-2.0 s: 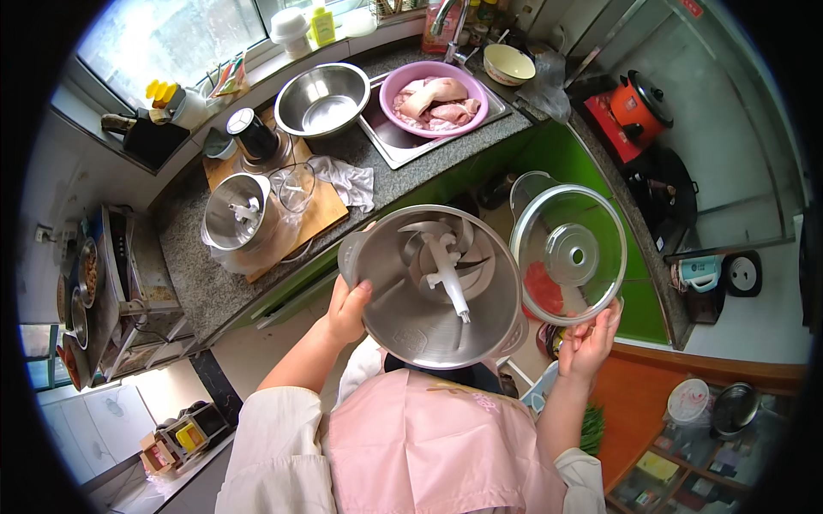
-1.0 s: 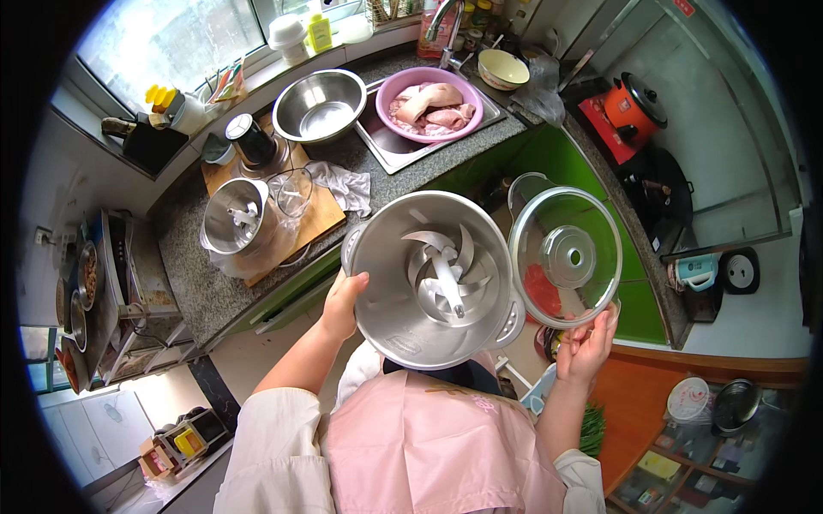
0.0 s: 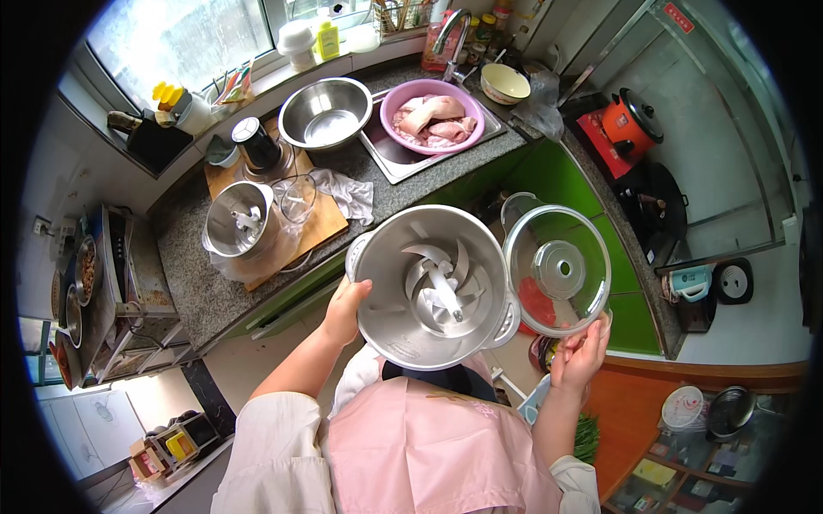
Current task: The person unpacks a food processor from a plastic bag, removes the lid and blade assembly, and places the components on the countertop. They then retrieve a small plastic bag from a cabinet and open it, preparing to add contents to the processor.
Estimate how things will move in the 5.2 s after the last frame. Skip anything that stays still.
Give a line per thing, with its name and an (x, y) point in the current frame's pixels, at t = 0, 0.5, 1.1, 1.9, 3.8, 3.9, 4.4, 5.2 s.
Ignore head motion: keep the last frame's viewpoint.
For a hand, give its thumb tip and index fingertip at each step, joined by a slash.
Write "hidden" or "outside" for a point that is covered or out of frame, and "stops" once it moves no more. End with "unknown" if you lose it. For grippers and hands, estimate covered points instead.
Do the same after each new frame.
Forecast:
steel food processor bowl: (430, 287) (428, 294) (442, 294) (438, 290) (475, 306) (476, 306) (473, 297) (472, 298)
clear plastic lid: (557, 269) (558, 274) (604, 291) (577, 292) (611, 317) (607, 315) (570, 300) (490, 295)
blade assembly with white shaft: (438, 281) (439, 284) (450, 280) (443, 283) (486, 298) (487, 298) (481, 288) (476, 283)
left hand: (364, 285)/(376, 260) (362, 288)/(376, 261) (377, 283)/(395, 260) (377, 265)/(399, 253) (407, 279)/(429, 261) (409, 278)/(430, 260) (411, 276)/(432, 260) (402, 277)/(425, 259)
right hand: (602, 322)/(594, 309) (602, 330)/(597, 314) (621, 356)/(620, 337) (612, 366)/(614, 345) (636, 384)/(639, 360) (637, 383)/(641, 359) (619, 367)/(614, 347) (559, 342)/(567, 323)

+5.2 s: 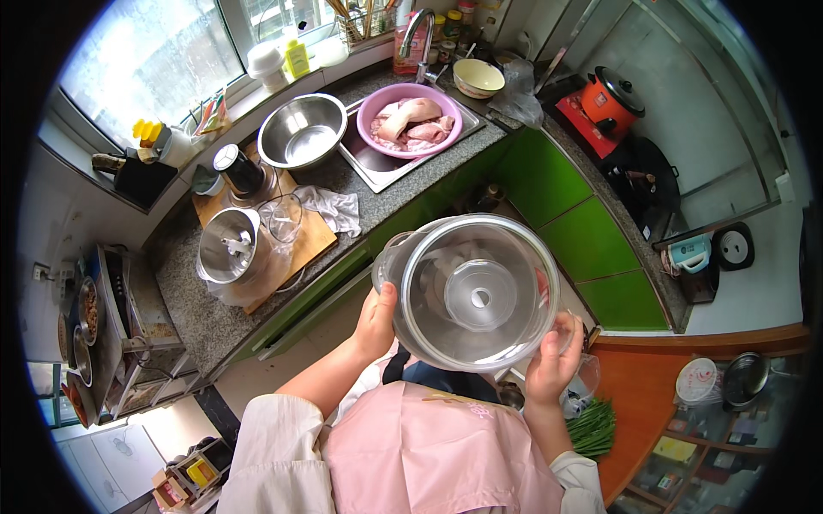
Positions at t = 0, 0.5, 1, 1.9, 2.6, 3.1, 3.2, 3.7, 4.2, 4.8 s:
steel food processor bowl: (460, 298) (477, 305) (499, 312) (559, 333) (508, 310) (410, 313) (376, 315) (236, 333) (203, 340) (202, 324)
clear plastic lid: (478, 293) (477, 305) (496, 311) (552, 334) (503, 309) (410, 310) (379, 313) (277, 295) (356, 209) (359, 200)
blade assembly with white shaft: (463, 283) (476, 302) (500, 311) (561, 332) (510, 313) (410, 313) (378, 315) (242, 323) (207, 337) (204, 325)
left hand: (388, 286)/(410, 265) (397, 289)/(432, 286) (429, 277)/(458, 276) (524, 268)/(541, 282) (453, 306)/(453, 293) (354, 335)/(360, 320) (320, 340)/(326, 324) (220, 370)/(225, 366) (203, 379)/(208, 376) (200, 357)/(204, 353)
right hand: (554, 334)/(561, 313) (544, 342)/(552, 317) (547, 351)/(547, 342) (578, 370)/(577, 372) (562, 308)/(547, 303) (477, 284)/(464, 280) (444, 277)/(432, 277) (309, 246)/(303, 245) (375, 232)/(375, 234) (377, 215)/(385, 222)

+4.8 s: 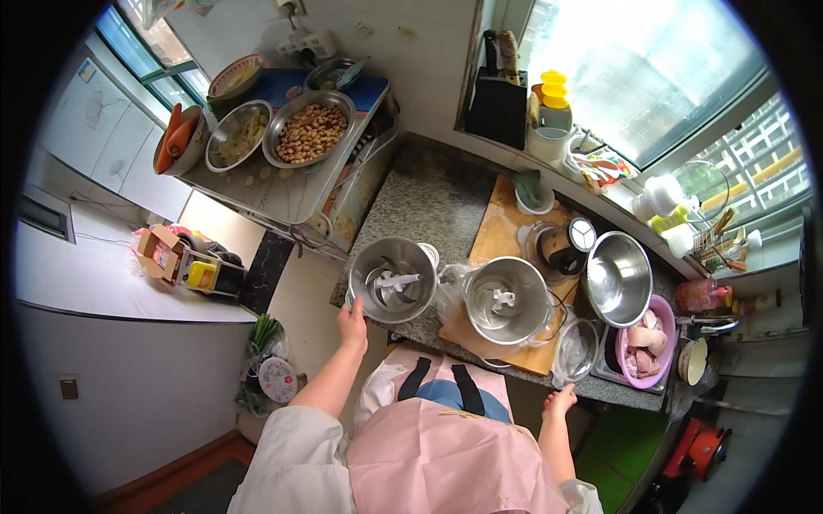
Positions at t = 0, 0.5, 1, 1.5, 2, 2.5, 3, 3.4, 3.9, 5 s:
blade assembly with white shaft: (393, 281) (389, 272) (385, 264) (447, 279) (445, 298) (447, 314) (449, 331) (452, 339) (458, 348) (422, 297)
left hand: (358, 296)/(362, 294) (360, 295)/(366, 294) (358, 298)/(364, 291) (362, 293)/(361, 290) (367, 300)/(370, 287) (365, 300)/(370, 292) (364, 298)/(370, 295) (364, 298)/(370, 295) (364, 300)/(369, 292) (365, 291)/(386, 277)
right hand: (572, 381)/(567, 385) (416, 291)/(412, 281) (412, 272)/(416, 267) (446, 294)/(440, 303) (447, 304)/(430, 289) (456, 310)/(439, 299) (449, 331)/(438, 313) (452, 331)/(439, 314) (446, 330)/(451, 333) (461, 335)/(461, 320)

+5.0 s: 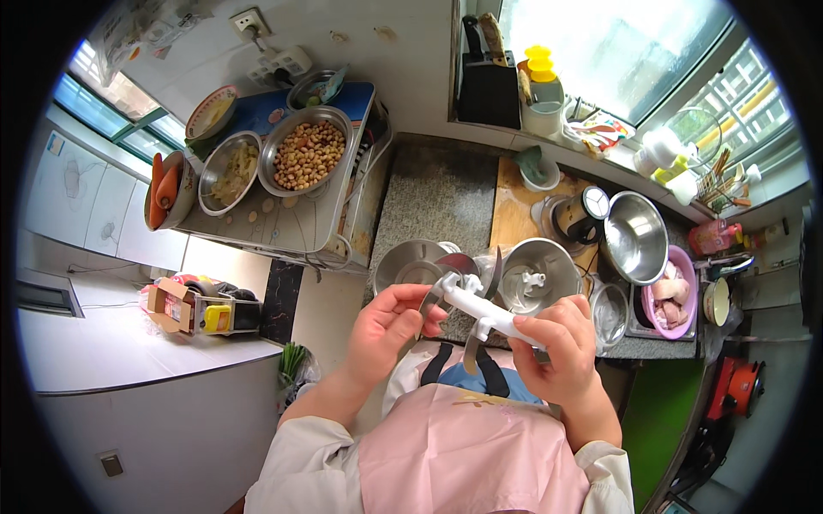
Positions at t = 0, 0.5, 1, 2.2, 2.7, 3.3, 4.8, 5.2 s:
blade assembly with white shaft: (473, 306) (473, 307) (471, 318) (461, 324) (414, 296) (400, 289) (382, 291) (382, 291)
metal-framed cabinet door: hidden hidden hidden hidden hidden hidden (236, 255) (212, 278)
left hand: (412, 312)/(428, 292) (412, 305)/(426, 300) (411, 312)/(426, 308) (399, 318)/(415, 308) (375, 302)/(387, 305) (309, 317)/(315, 327) (266, 289)/(261, 281) (210, 314)/(205, 311)
right hand: (519, 334)/(522, 321) (515, 345)/(515, 333) (514, 348)/(517, 335) (503, 353)/(502, 345) (465, 319)/(465, 308) (430, 288)/(430, 280) (268, 301)/(267, 291) (273, 298)/(274, 297)

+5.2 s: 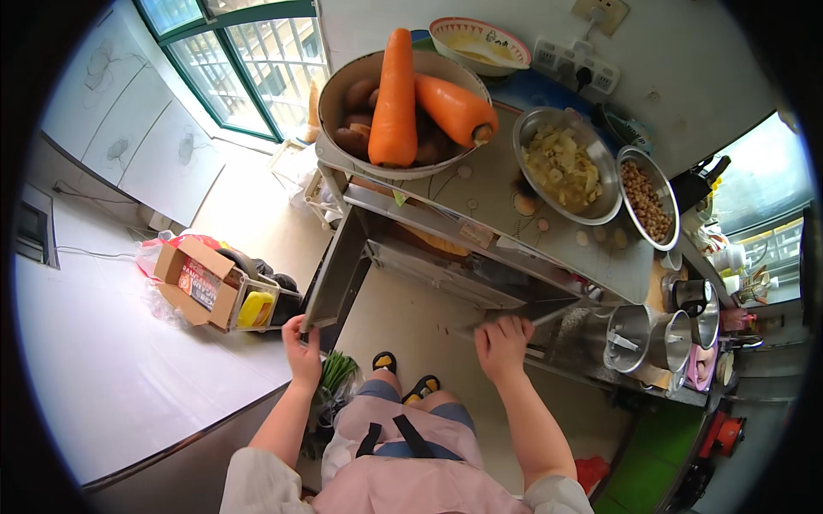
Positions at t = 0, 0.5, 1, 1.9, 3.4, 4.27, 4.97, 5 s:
metal-framed cabinet door: (334, 272) (320, 262) stops
metal-framed cabinet door: (517, 315) (515, 340) (503, 351) (501, 348) (504, 341) stops
plastic bag of yellow cornmeal: (437, 240) (437, 240) (456, 234) (456, 238) stops
small plastic bag with dark contents: hidden hidden (434, 178) (434, 178) (454, 178) (444, 181) hidden hidden
left hand: (315, 328)/(303, 319) (406, 283)/(401, 267) (438, 224)/(430, 205) (434, 207)/(430, 195) (497, 191)/(472, 165) (436, 178)/(402, 172) (490, 185)/(471, 164) (489, 186)/(470, 164)
right hand: (483, 332)/(487, 332) (509, 388)/(509, 387) (514, 389)/(514, 382) stops

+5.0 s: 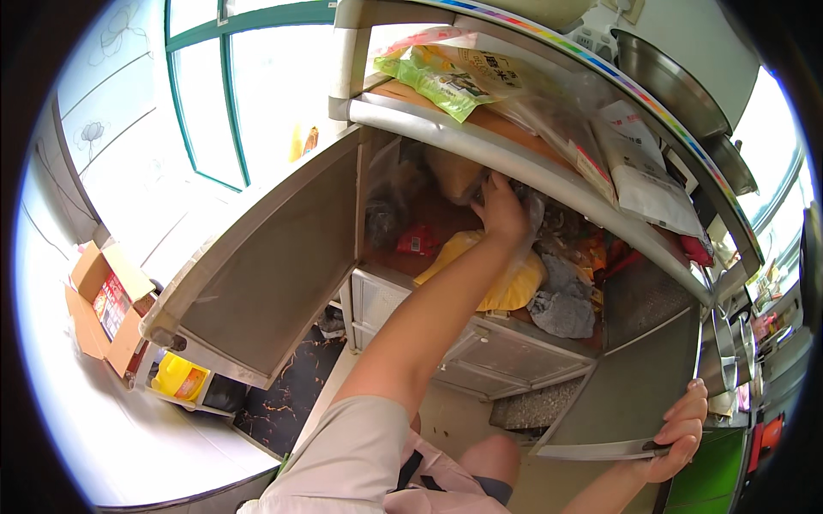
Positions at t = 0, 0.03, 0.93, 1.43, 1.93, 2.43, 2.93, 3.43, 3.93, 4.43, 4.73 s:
metal-framed cabinet door: (630, 389) (630, 390) (641, 394) (638, 388) (628, 392) (636, 390) (643, 392) (649, 386) (656, 389) (663, 392) (663, 394)
plastic bag of yellow cornmeal: (495, 275) (495, 275) (495, 275) (479, 266) (496, 279) (482, 272) stops
small plastic bag with dark contents: hidden hidden (474, 195) (474, 195) (474, 195) (473, 197) (479, 194) (485, 208) (486, 208) (488, 206) (492, 199)
left hand: (528, 199)/(503, 171) (527, 200)/(502, 171) (471, 215)/(462, 185) (530, 268)/(532, 251) (532, 255)/(527, 247) (473, 194)/(483, 181) (476, 165)/(481, 149) (479, 197)/(487, 183) (485, 185)/(489, 170) (489, 170)/(495, 155) (473, 156)/(477, 144)
right hand: (690, 438)/(663, 441) (690, 438)/(663, 441) (694, 446)/(660, 446) (693, 444)/(661, 444) (693, 441)/(662, 443) (691, 444)/(658, 444) (697, 450)/(666, 453) (695, 453)/(661, 453) stops

